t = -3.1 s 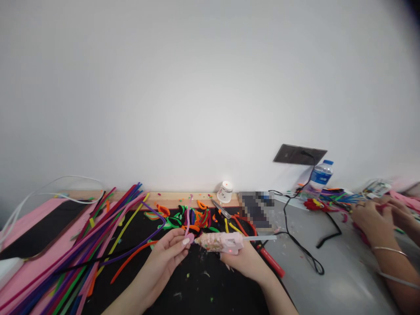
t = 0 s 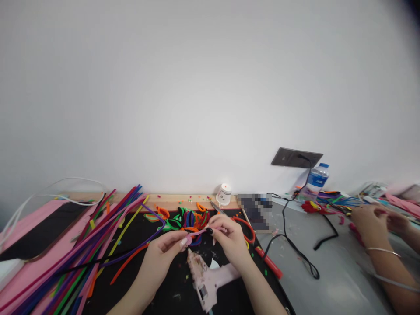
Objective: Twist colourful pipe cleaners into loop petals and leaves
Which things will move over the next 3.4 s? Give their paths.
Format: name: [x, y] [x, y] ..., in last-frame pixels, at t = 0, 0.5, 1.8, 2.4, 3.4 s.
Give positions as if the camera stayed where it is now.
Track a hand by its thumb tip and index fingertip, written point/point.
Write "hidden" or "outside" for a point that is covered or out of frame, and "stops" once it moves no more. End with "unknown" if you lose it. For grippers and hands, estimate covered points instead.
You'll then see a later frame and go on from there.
pink coiled pipe cleaner: [194, 234] [190, 233] [185, 234] [189, 235] [191, 246]
left hand: [190, 240]/[190, 235] [183, 234]/[183, 229] [181, 233]/[180, 225] [184, 237]/[187, 234] [190, 243]/[187, 236]
right hand: [210, 229]/[209, 232] [202, 238]/[200, 240] [196, 246]/[196, 245] [199, 241]/[201, 242] [191, 246]/[195, 244]

